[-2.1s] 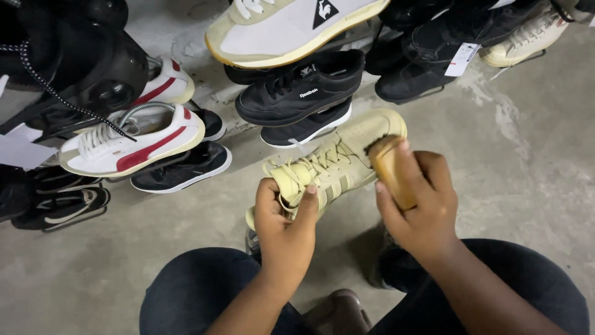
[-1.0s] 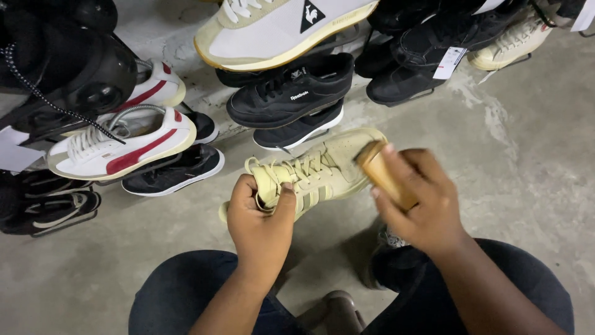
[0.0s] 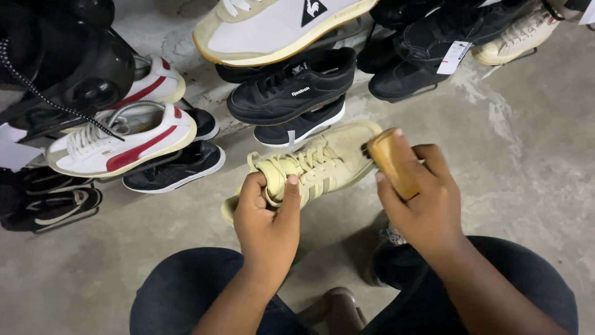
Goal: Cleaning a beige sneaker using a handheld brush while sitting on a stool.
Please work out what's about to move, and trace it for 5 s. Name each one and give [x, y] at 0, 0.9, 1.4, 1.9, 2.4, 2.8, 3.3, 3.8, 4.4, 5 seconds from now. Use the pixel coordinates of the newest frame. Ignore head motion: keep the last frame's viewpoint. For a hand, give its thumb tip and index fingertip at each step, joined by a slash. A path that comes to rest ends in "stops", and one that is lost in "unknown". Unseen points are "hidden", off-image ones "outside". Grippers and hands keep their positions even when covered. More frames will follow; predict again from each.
beige sneaker: [311, 170] [317, 172] [338, 173] [367, 156] [348, 162] [309, 150] [313, 154] [327, 161] [321, 155] [323, 157]
wooden brush with black bristles: [394, 164] [378, 170] [384, 164] [413, 164] [398, 165] [347, 221] [363, 202] [366, 202] [359, 207] [350, 221]
left hand: [293, 179]/[285, 185] [278, 170]/[275, 190] [317, 182]/[309, 175] [321, 191]/[315, 170] [338, 189]/[322, 193] [312, 190]/[301, 174] [310, 196]/[298, 178] [309, 202]/[298, 195] [292, 192]/[288, 193] [290, 193]/[284, 197]
right hand: [383, 177]/[399, 134] [370, 185]/[388, 147] [367, 173]/[380, 143] [392, 156]/[396, 145] [387, 160]/[397, 150] [343, 241]/[355, 197] [367, 217]/[368, 177] [369, 220]/[374, 180] [359, 224]/[365, 185] [351, 243]/[350, 204]

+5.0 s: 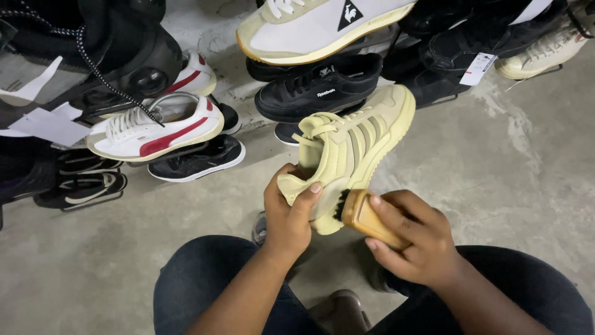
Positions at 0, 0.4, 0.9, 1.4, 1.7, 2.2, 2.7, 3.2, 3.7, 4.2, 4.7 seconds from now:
beige sneaker: [350, 154] [350, 153] [353, 156] [355, 158] [352, 158] [391, 184] [376, 173] [357, 175] [337, 158] [338, 164] [338, 163]
wooden brush with black bristles: [372, 217] [376, 209] [389, 193] [407, 178] [408, 177] [532, 141] [485, 166] [454, 159] [369, 201] [403, 176] [381, 194]
left hand: [317, 186]/[309, 190] [319, 187]/[307, 193] [319, 191]/[305, 198] [316, 196]/[303, 197] [311, 194]/[300, 197] [323, 209]/[316, 202] [352, 182]/[329, 173] [341, 181]/[317, 180] [320, 169]/[299, 174] [324, 173]/[302, 178] [318, 172]/[299, 179]
right hand: [371, 238]/[373, 200] [376, 224]/[382, 187] [389, 206]/[399, 169] [403, 189]/[422, 148] [403, 186]/[421, 151] [522, 150]/[480, 118] [461, 157]/[466, 140] [441, 162]/[467, 151] [367, 224]/[375, 197] [395, 190]/[408, 160] [381, 209]/[383, 185]

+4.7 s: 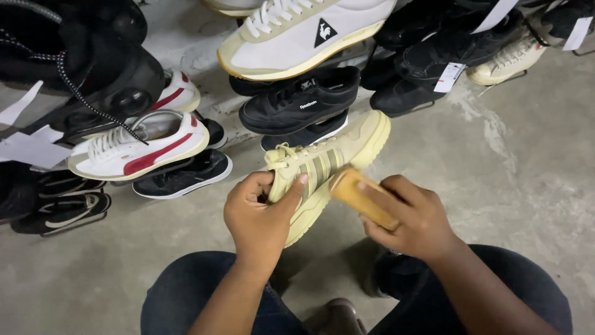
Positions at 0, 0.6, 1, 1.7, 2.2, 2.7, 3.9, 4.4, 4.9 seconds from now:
wooden brush with black bristles: [364, 198] [393, 185] [388, 199] [425, 186] [424, 183] [378, 190] [388, 185] [415, 172] [418, 175]
left hand: [302, 181]/[284, 187] [285, 175]/[267, 173] [275, 177]/[258, 172] [268, 174]/[254, 172] [269, 175]/[256, 175] [289, 171]/[275, 174] [295, 176]/[280, 180] [293, 178]/[279, 180] [291, 176]/[277, 186]
right hand: [366, 213]/[365, 189] [386, 204]/[401, 170] [383, 219]/[392, 185] [412, 211]/[437, 173] [417, 206]/[440, 170] [374, 209]/[375, 183] [382, 201]/[385, 177] [408, 191]/[418, 160] [415, 198]/[423, 163]

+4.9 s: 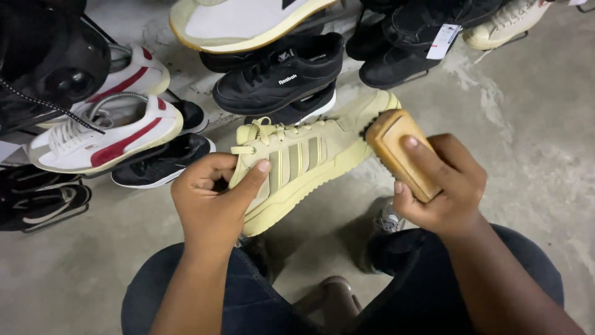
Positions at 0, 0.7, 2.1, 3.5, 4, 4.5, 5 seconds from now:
beige sneaker: [309, 160] [309, 157] [342, 165] [287, 164] [280, 164] [270, 163] [267, 166]
wooden brush with black bristles: [403, 154] [441, 134] [426, 145] [365, 178] [399, 143] [337, 187] [367, 153]
left hand: [264, 163]/[250, 175] [258, 164]/[242, 164] [297, 171]/[289, 181] [257, 154]/[240, 163] [252, 157]/[233, 165] [249, 156]/[230, 167] [253, 162]/[235, 177]
right hand: [400, 180]/[408, 142] [438, 159]/[461, 110] [410, 137]/[399, 117] [355, 194]/[376, 164] [390, 155]/[412, 115] [337, 197]/[338, 171] [358, 167]/[377, 131]

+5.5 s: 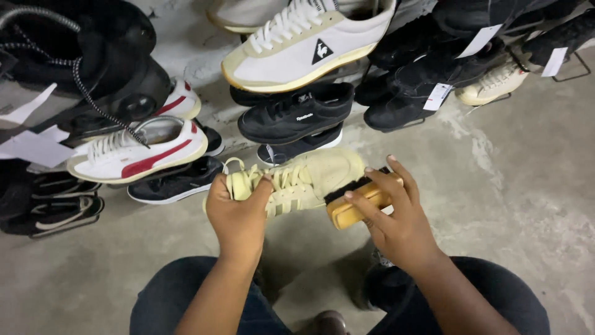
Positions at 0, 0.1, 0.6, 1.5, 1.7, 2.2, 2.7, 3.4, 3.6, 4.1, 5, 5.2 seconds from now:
beige sneaker: [288, 186] [292, 185] [295, 190] [302, 193] [302, 197] [299, 197] [300, 199] [308, 195] [312, 190] [298, 191] [270, 182] [268, 180]
wooden brush with black bristles: [363, 198] [387, 176] [375, 195] [384, 203] [374, 227] [400, 217] [389, 204] [377, 188] [386, 184] [374, 189] [332, 215] [327, 227]
left hand: [265, 176]/[251, 186] [267, 174]/[253, 183] [269, 180]/[256, 178] [278, 184]/[266, 181] [277, 182]/[266, 175] [277, 182]/[264, 178] [280, 185]/[266, 186] [290, 183]/[270, 176] [275, 182]/[228, 185] [299, 174]/[277, 168] [282, 180]/[235, 177] [284, 180]/[239, 178]
right hand: [368, 202]/[357, 187] [392, 183]/[388, 161] [381, 205]/[368, 194] [351, 243]/[367, 209] [354, 270]/[353, 241] [388, 268]/[393, 224] [388, 229]/[387, 175] [374, 206]/[359, 190] [379, 203]/[365, 183] [361, 215]/[356, 181] [328, 235]/[325, 210] [325, 247]/[318, 226]

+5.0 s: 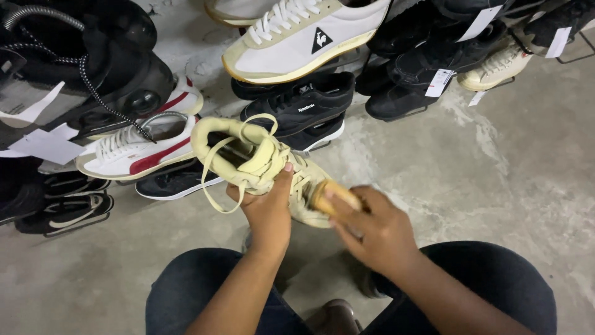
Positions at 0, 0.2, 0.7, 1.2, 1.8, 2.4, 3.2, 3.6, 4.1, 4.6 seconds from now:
beige sneaker: [274, 169] [273, 168] [275, 170] [289, 174] [278, 164] [273, 168] [271, 167] [263, 163] [260, 166] [258, 167]
wooden brush with black bristles: [337, 200] [332, 212] [347, 191] [344, 210] [337, 219] [352, 195] [342, 211] [340, 208] [354, 189] [352, 205]
left hand: [286, 167]/[240, 166] [288, 167]/[244, 167] [300, 164]/[247, 164] [311, 165]/[265, 149] [294, 167]/[251, 161] [300, 160]/[253, 172] [277, 159]/[245, 165] [271, 157]/[240, 168] [281, 156]/[242, 175] [273, 148]/[235, 167]
right hand: [334, 220]/[330, 195] [331, 231]/[323, 210] [345, 204]/[343, 186] [345, 231]/[339, 210] [338, 232]/[335, 220] [351, 210]/[339, 192] [342, 225]/[330, 214] [340, 224]/[329, 213] [354, 201]/[343, 186] [348, 219]/[341, 210]

